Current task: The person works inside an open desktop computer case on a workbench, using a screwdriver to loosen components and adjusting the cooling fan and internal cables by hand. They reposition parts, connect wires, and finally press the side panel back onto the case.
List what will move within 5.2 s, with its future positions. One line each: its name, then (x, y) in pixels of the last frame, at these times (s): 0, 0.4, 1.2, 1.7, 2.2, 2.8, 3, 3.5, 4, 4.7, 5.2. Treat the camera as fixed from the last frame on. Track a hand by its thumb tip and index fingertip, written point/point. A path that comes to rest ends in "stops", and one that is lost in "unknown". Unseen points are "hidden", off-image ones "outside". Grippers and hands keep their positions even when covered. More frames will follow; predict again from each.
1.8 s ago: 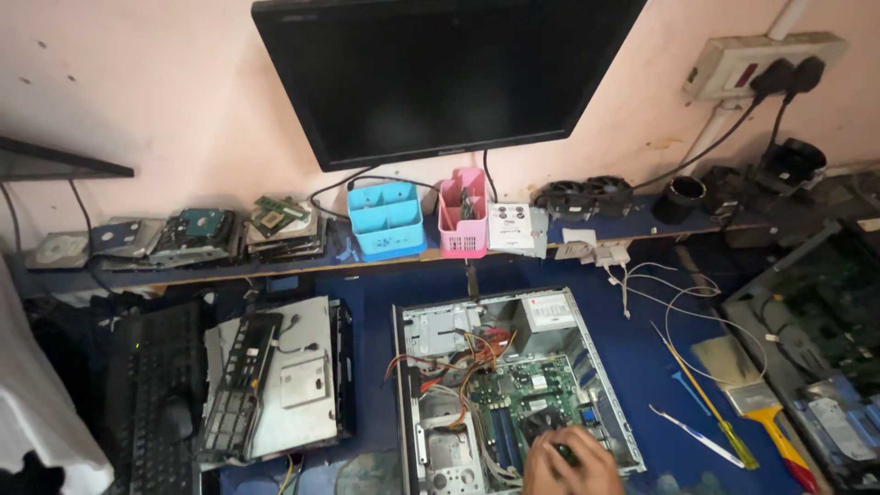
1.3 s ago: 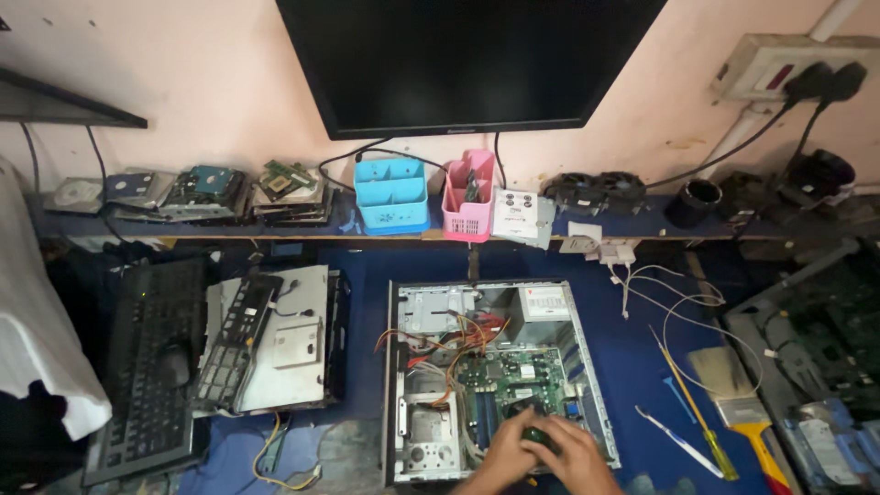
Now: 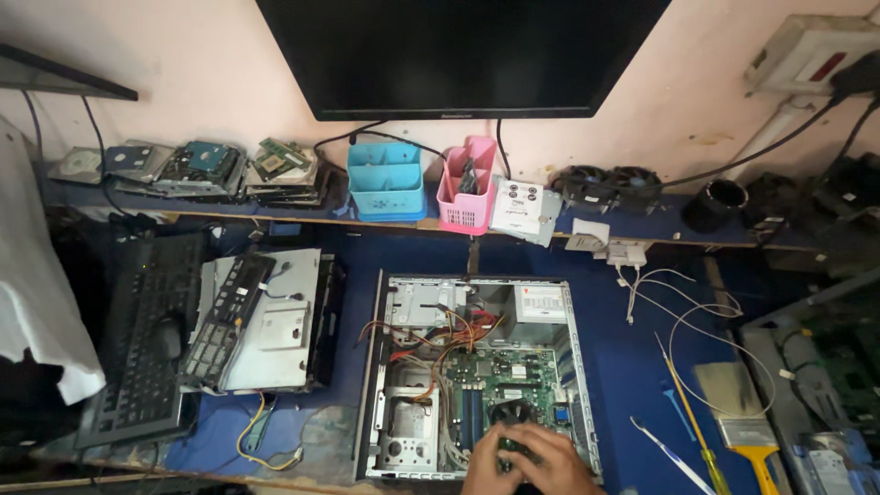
green-handled screwdriver: (514, 448) (502, 451) (513, 455) (518, 462) (513, 454) (502, 451) (504, 454) (500, 459) (502, 470) (506, 485) (509, 457)
left hand: (519, 460)/(506, 423) (520, 462)/(523, 449) (524, 464)/(527, 442) (521, 457)/(528, 443) (526, 460)/(514, 439) (514, 458)/(516, 452) (520, 464)/(519, 446) (515, 463)/(508, 435) (537, 491)/(545, 462) outside/(519, 493) (514, 468)/(506, 440)
right hand: (508, 457)/(500, 438) (511, 460)/(495, 436) (512, 467)/(494, 436) (505, 459)/(497, 439) (517, 466)/(501, 433) (501, 461)/(499, 433) (509, 465)/(489, 437) (512, 465)/(494, 441) (521, 474)/(502, 455) (516, 490)/(492, 464) (504, 469)/(507, 440)

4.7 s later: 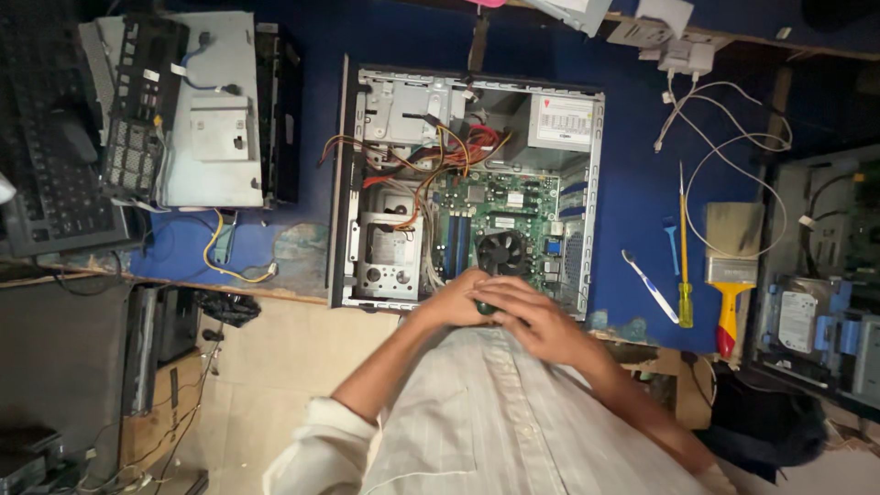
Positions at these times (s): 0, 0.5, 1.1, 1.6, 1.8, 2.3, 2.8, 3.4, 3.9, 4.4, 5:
green-handled screwdriver: (487, 307) (494, 282) (502, 284) (495, 283) (502, 280) (488, 290) (491, 286) (508, 278) (498, 287) (495, 305) (498, 294)
left hand: (503, 321)/(498, 307) (497, 290)/(492, 265) (507, 289)/(507, 271) (506, 296)/(508, 281) (509, 287)/(513, 263) (500, 301)/(504, 275) (500, 288)/(503, 267) (469, 248)/(477, 228) (478, 297)/(496, 254) (492, 315)/(501, 299) (511, 303)/(510, 278)
right hand: (497, 319)/(475, 295) (487, 296)/(495, 270) (496, 298)/(500, 274) (501, 293)/(489, 269) (504, 292)/(499, 268) (491, 303)/(474, 277) (485, 294)/(485, 271) (496, 282)/(504, 265) (495, 299)/(489, 276) (471, 334)/(470, 331) (472, 302)/(485, 285)

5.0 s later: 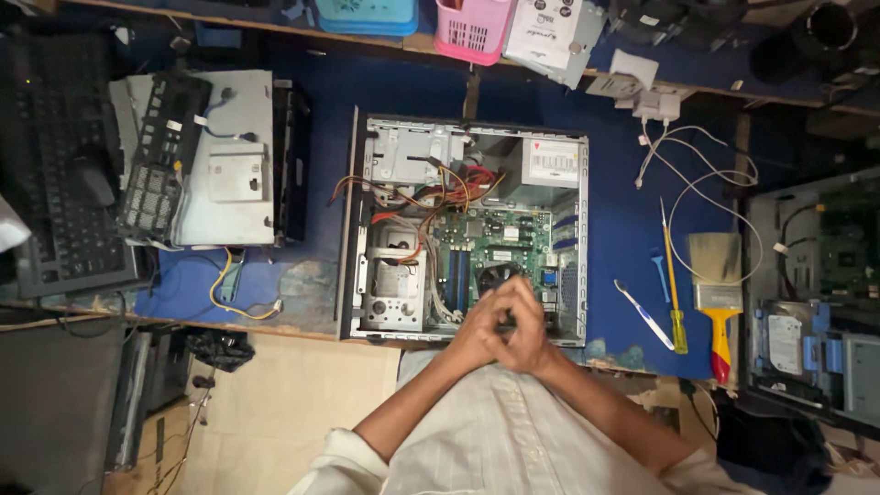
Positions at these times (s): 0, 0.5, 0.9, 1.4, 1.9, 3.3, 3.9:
green-handled screwdriver: (506, 322) (506, 319) (500, 315) (502, 311) (504, 307) (512, 309) (521, 256)
left hand: (518, 331)/(516, 307) (515, 338)/(510, 329) (519, 327)/(518, 305) (533, 329)/(523, 320) (505, 334)/(513, 297) (508, 336)/(525, 313) (477, 284)/(473, 256)
right hand: (483, 328)/(495, 312) (530, 337)/(507, 321) (508, 317)/(517, 295) (533, 337)/(522, 323) (515, 320)/(534, 299) (506, 318)/(501, 289) (527, 261)/(528, 243)

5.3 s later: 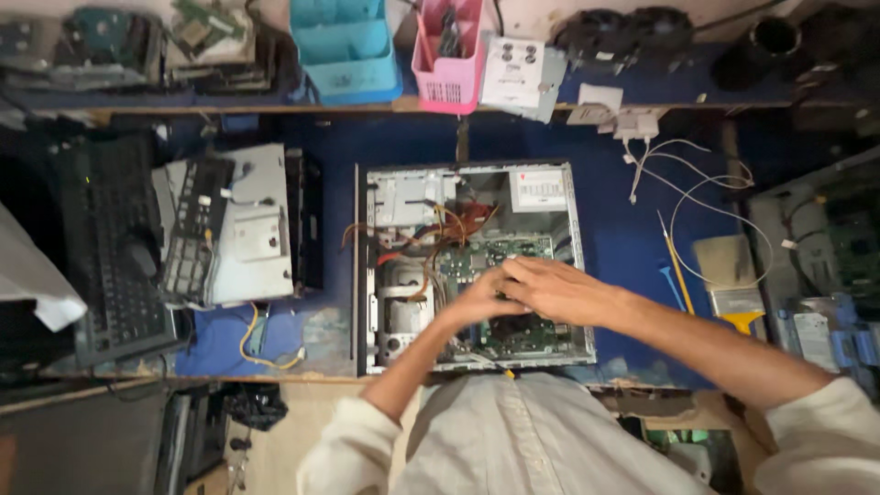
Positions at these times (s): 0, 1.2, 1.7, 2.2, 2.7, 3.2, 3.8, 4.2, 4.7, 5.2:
left hand: (525, 310)/(528, 275) (528, 305)/(526, 293) (535, 309)/(516, 285) (533, 297)/(528, 289) (536, 296)/(514, 271) (532, 299)/(531, 278) (539, 300)/(522, 266) (543, 309)/(551, 281) (535, 300)/(516, 270) (539, 297)/(527, 289)
right hand: (529, 304)/(504, 290) (516, 307)/(501, 285) (493, 297)/(514, 282) (523, 299)/(510, 278) (495, 290)/(511, 276) (518, 296)/(527, 279) (509, 299)/(525, 285) (553, 314)/(514, 285) (502, 292)/(523, 282) (538, 293)/(504, 268)

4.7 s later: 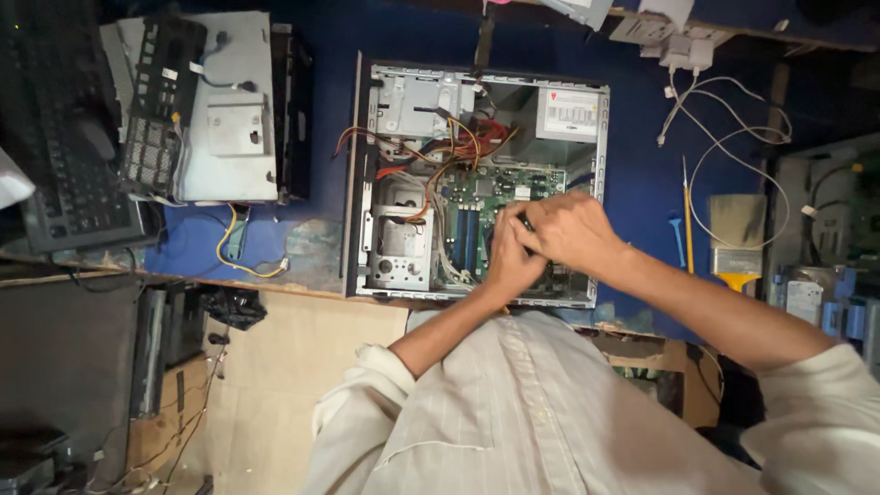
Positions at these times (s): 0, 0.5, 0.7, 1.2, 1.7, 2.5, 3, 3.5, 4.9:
left hand: (544, 239)/(530, 203) (546, 235)/(535, 225) (538, 238)/(533, 212) (539, 239)/(532, 211) (541, 230)/(537, 202) (540, 222)/(543, 205) (539, 222)/(525, 201) (536, 229)/(530, 200) (534, 217)/(526, 174)
right hand: (513, 226)/(537, 218) (554, 232)/(521, 200) (557, 241)/(526, 214) (514, 233)/(537, 221) (550, 229)/(532, 203) (541, 221)/(520, 194) (506, 218)/(528, 202) (519, 233)/(535, 213) (525, 223)/(529, 200)

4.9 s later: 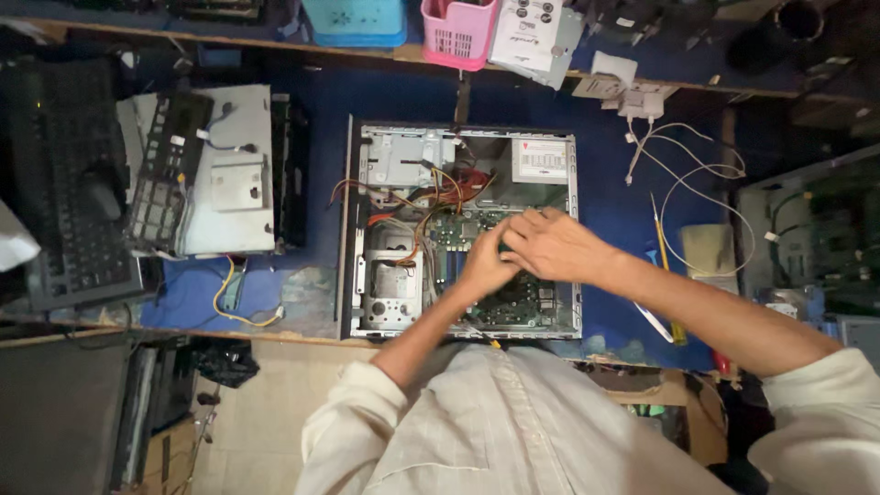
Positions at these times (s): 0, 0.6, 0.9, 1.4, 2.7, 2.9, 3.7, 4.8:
green-handled screwdriver: (505, 249) (499, 251) (497, 253) (502, 249) (558, 266) (555, 263) (559, 265) (557, 246)
left hand: (522, 256)/(511, 217) (525, 262)/(523, 249) (525, 267)/(498, 233) (526, 262)/(526, 244) unknown
right hand: (513, 260)/(514, 239) (522, 256)/(507, 240) (498, 264)/(513, 243) (492, 262)/(503, 239) (565, 278)/(567, 260) (566, 272)/(569, 256) (568, 272)/(572, 259) (558, 264)/(550, 243)

